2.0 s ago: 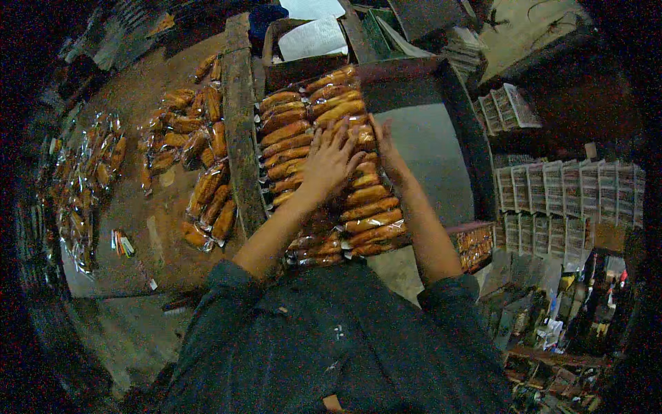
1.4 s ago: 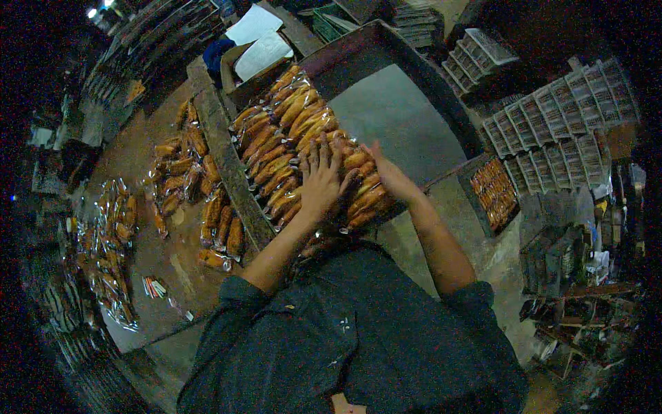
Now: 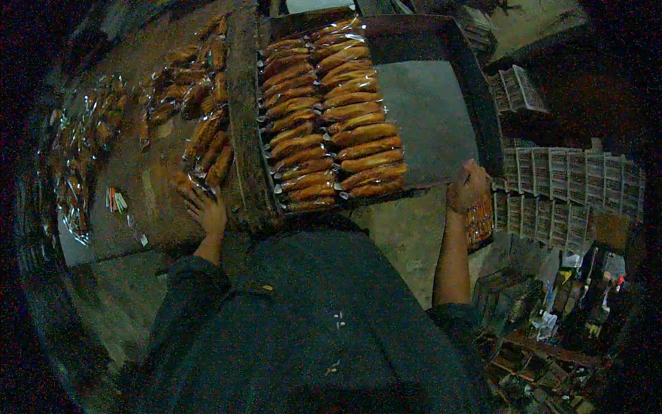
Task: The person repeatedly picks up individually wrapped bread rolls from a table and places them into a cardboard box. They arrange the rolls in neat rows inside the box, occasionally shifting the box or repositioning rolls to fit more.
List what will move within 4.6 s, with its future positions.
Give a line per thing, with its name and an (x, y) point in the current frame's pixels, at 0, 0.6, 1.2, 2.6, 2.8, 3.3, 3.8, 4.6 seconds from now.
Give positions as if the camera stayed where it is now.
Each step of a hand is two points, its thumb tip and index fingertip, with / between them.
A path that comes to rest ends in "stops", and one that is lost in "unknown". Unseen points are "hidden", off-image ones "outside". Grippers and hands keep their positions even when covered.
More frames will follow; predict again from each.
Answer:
right hand: (467, 161)/(465, 169) (470, 153)/(465, 164) (379, 179)/(378, 133) (361, 102)/(361, 77) (358, 77)/(361, 57) (364, 56)/(380, 44) (407, 63)/(413, 57) (455, 151)/(450, 165)

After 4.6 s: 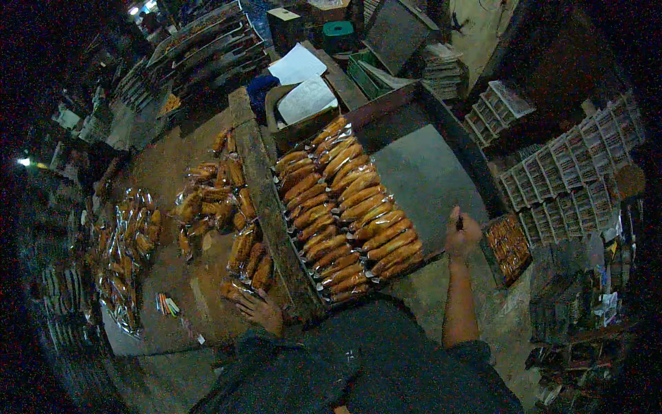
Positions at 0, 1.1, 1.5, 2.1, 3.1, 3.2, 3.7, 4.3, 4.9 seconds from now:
wrapped bread roll: hidden hidden hidden hidden (207, 175) (206, 176) (192, 188) stops
right hand: (458, 209)/(458, 221) (257, 291)/(254, 261) (248, 230)/(252, 218) (243, 147)/(246, 129) (221, 253)/(222, 224) (223, 269)/(222, 239) (217, 222)/(216, 204) (227, 203)/(232, 190) (193, 172)/(196, 152)

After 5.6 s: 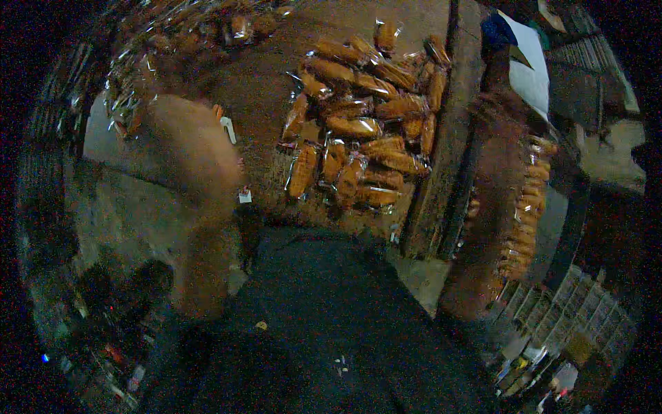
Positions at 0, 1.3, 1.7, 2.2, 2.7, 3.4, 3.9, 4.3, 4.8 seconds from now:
bunch of wrapped bread rolls: (302, 171) (292, 110) (275, 158) (286, 181) (309, 164) (314, 161) (313, 164) (289, 177) (289, 165)
bunch of wrapped bread rolls: (349, 181) (319, 147) (308, 148) (317, 154) (344, 190) (348, 200) (357, 201) (332, 164) (334, 167)
left hand: (288, 107)/(259, 86) (307, 127)/(287, 119) (283, 167)/(271, 160) (286, 191)/(282, 186) (317, 176)/(303, 156) (303, 181)/(316, 153) (303, 186)/(308, 153) (292, 199)/(284, 168) (292, 185)/(287, 157)
right hand: (460, 118)/(472, 100) (334, 157)/(367, 142) (323, 167)/(329, 159) (331, 156)/(321, 137) (361, 204)/(375, 184) (352, 213)/(367, 203) (353, 207)/(365, 204) (329, 170)/(357, 163) (336, 190)/(349, 159)

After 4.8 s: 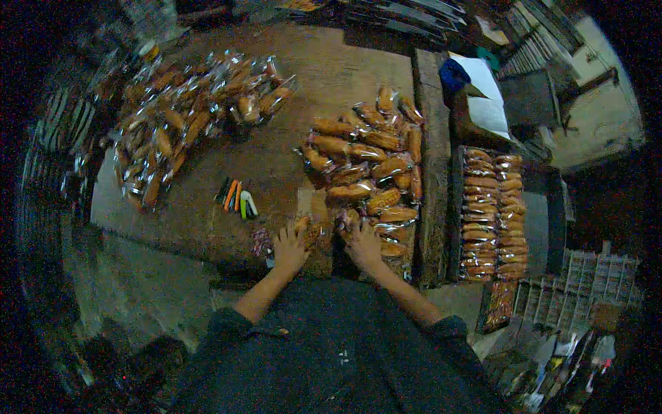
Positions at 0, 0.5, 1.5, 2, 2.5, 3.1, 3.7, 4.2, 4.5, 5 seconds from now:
bunch of wrapped bread rolls: (305, 231) (307, 237) (308, 213) (309, 217) (324, 217) (330, 237) (370, 237) (328, 243) (318, 239) (334, 237)
bunch of wrapped bread rolls: (350, 225) (341, 241) (355, 245) (342, 250) (360, 264) (380, 252) (397, 263) (412, 257) (379, 254) (367, 268)
left hand: (308, 249)/(302, 225) (303, 250)/(302, 223) (319, 227)/(305, 217) (313, 240)/(294, 214) (325, 234)/(322, 212) (327, 245)/(326, 229) (371, 252)/(366, 228) (322, 267)/(335, 240) (318, 264)/(325, 234) (332, 257)/(341, 228)
right hand: (348, 247)/(356, 219) (344, 257)/(348, 234) (354, 263)/(358, 240) (350, 256)/(349, 239) (365, 273)/(371, 256) (393, 265)/(388, 252) (409, 273)/(406, 265) (413, 279)/(422, 258) (384, 266)/(389, 250) (374, 272)/(377, 266)

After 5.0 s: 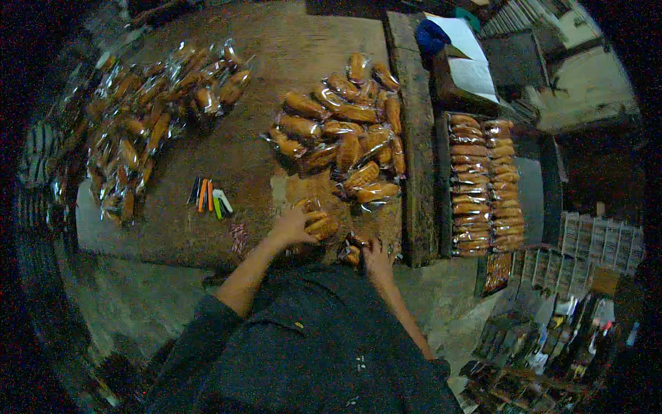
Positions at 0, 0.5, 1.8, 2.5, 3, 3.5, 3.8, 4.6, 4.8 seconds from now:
bunch of wrapped bread rolls: (316, 221) (315, 239) (382, 193) (293, 218) (299, 223) (297, 223) (293, 225) (312, 226) (323, 234)
bunch of wrapped bread rolls: (355, 249) (383, 215) (393, 244) (372, 226) (365, 225) (381, 142) (368, 134) (399, 222) (399, 263)
left hand: (317, 244)/(322, 212) (319, 254)/(319, 230) (386, 201)/(381, 193) (308, 244)/(310, 208) (315, 244)/(311, 215) (312, 246)/(307, 216) (311, 248)/(301, 225) (310, 226)/(305, 216) (314, 230)/(317, 223)
right hand: (363, 253)/(365, 246) (380, 221)/(383, 216) (373, 260)/(391, 251) (369, 252)/(374, 234) (366, 250)/(361, 226) (368, 153)/(372, 149) (356, 142)/(364, 132) (376, 252)/(391, 234) (378, 285)/(393, 271)

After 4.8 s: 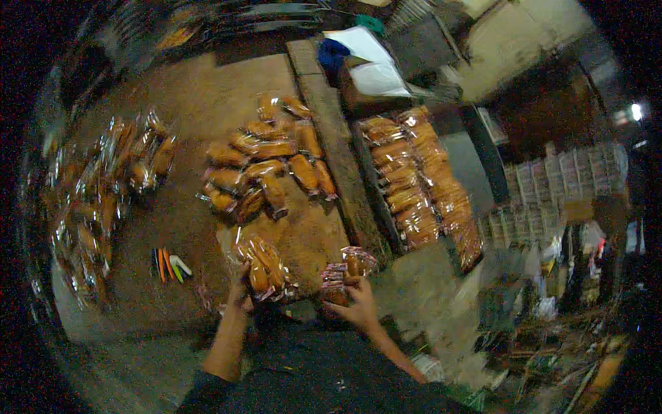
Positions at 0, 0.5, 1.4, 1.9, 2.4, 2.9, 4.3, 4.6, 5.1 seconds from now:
bunch of wrapped bread rolls: (263, 267) (372, 234) (421, 119) (421, 135) (413, 135) (435, 131) (450, 133) stops
bunch of wrapped bread rolls: (346, 276) (436, 291) (523, 242) (459, 161) (445, 160) (456, 164) (465, 166) stops
left hand: (252, 264)/(256, 258) (366, 254)/(358, 241) (420, 129)/(421, 116) (412, 134)/(420, 124) (409, 142)/(407, 127) (448, 117)/(428, 118) (486, 204)/(473, 202) (434, 255)/(414, 247) (304, 316)/(306, 321)
right hand: (331, 303)/(343, 286) (414, 308)/(426, 295) (515, 267)/(519, 244) (453, 175)/(441, 169) (441, 174)/(430, 167) (457, 184)/(455, 154) (457, 106)/(447, 100) (401, 224)/(392, 209) (316, 191)/(317, 171)

